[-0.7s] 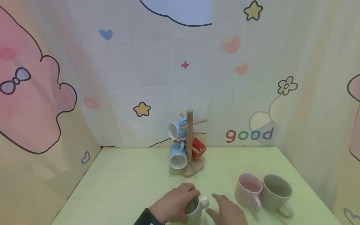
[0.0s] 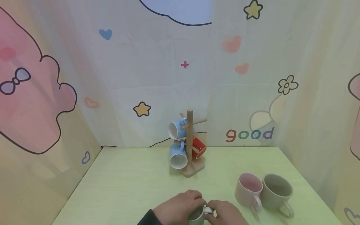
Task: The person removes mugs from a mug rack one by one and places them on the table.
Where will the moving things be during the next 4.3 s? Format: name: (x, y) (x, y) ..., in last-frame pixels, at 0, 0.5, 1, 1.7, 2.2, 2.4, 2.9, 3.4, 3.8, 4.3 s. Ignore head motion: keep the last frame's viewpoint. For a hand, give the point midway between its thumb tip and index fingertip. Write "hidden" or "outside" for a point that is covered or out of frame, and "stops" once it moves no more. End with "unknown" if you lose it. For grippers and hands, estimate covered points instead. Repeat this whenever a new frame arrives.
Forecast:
white mug: (197, 216) (200, 218) (198, 216) (195, 204) (202, 196) (203, 195) (210, 190) (218, 187) (224, 187) (226, 188)
left hand: (203, 212) (205, 213) (203, 211) (188, 197) (171, 192) (169, 193) (170, 195) (171, 196) (172, 198) (172, 199)
right hand: (206, 209) (208, 211) (207, 210) (208, 205) (212, 200) (213, 199) (217, 194) (223, 192) (227, 191) (228, 193)

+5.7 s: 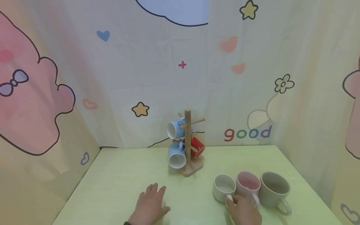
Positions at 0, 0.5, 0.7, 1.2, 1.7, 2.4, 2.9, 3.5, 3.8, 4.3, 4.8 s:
white mug: (224, 188) (213, 183) stops
light blue mug: (175, 129) (175, 129) (175, 129) (175, 129) (175, 129) (173, 128) (176, 131) (175, 134) (174, 134) (178, 138) (178, 138)
light blue mug: (177, 156) (177, 156) (177, 156) (177, 156) (177, 156) (186, 163) (180, 160) (181, 160) (182, 159) (186, 158) (189, 157)
left hand: (171, 193) (171, 168) (174, 154) (183, 134) (184, 131) (192, 137) (175, 120) (178, 120) (176, 120) (176, 124) (177, 127)
right hand: (227, 195) (219, 177) (213, 168) (197, 154) (195, 150) (200, 146) (194, 135) (193, 132) (195, 129) (198, 122) (198, 121)

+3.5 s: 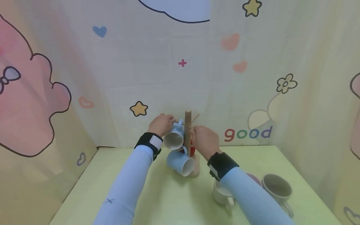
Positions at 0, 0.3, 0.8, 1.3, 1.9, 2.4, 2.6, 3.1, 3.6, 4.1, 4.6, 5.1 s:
light blue mug: (175, 137) (173, 137) (177, 140) (178, 141) (180, 142) (178, 142) (179, 142) (174, 141) (175, 141) (176, 142) (174, 145) (174, 157)
light blue mug: (181, 162) (182, 162) (186, 161) (189, 161) (187, 166) stops
wooden mug rack: (187, 139) (186, 138) (184, 135) (184, 135) (182, 133) (182, 136) stops
left hand: (178, 120) (175, 120) (175, 124) (177, 127) (176, 129) (159, 145) (155, 160) (156, 180) (157, 183) stops
right hand: (193, 133) (195, 129) (198, 123) (198, 121) (201, 124) (196, 133) (189, 137) (184, 138) (184, 138) (185, 136) (183, 138) (182, 147)

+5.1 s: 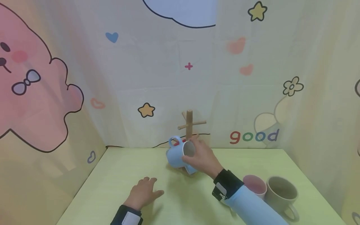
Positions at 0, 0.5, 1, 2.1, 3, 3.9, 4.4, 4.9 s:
light blue mug: (180, 154) (185, 168) (188, 181) (189, 196) (188, 198) (185, 184) (191, 183) (201, 185)
left hand: (163, 181) (167, 176) (174, 172) (181, 192) (182, 191) (181, 186) (189, 186) (200, 187)
right hand: (187, 147) (189, 158) (189, 170) (187, 187) (188, 187) (206, 182) (215, 194) (217, 195)

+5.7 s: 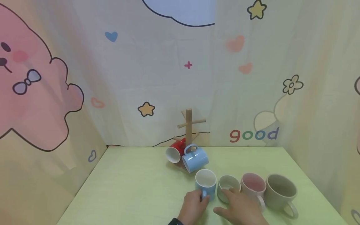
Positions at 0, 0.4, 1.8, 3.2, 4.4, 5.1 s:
left hand: (208, 194) (211, 196) (171, 187) (168, 188) (169, 189) (172, 188)
right hand: (217, 193) (217, 192) (212, 162) (202, 152) stops

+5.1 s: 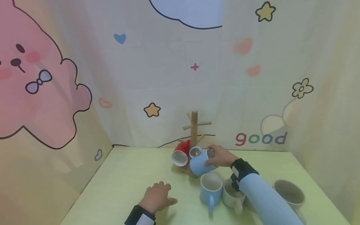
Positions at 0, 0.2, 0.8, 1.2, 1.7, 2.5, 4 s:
light blue mug: (202, 162) (203, 162) (207, 159) (211, 156) (202, 158) (192, 177) (189, 183)
left hand: (176, 190) (177, 189) (178, 189) (179, 188) (180, 181) (185, 167) (184, 178)
right hand: (206, 154) (207, 154) (210, 150) (214, 147) (205, 150) (194, 168) (188, 173)

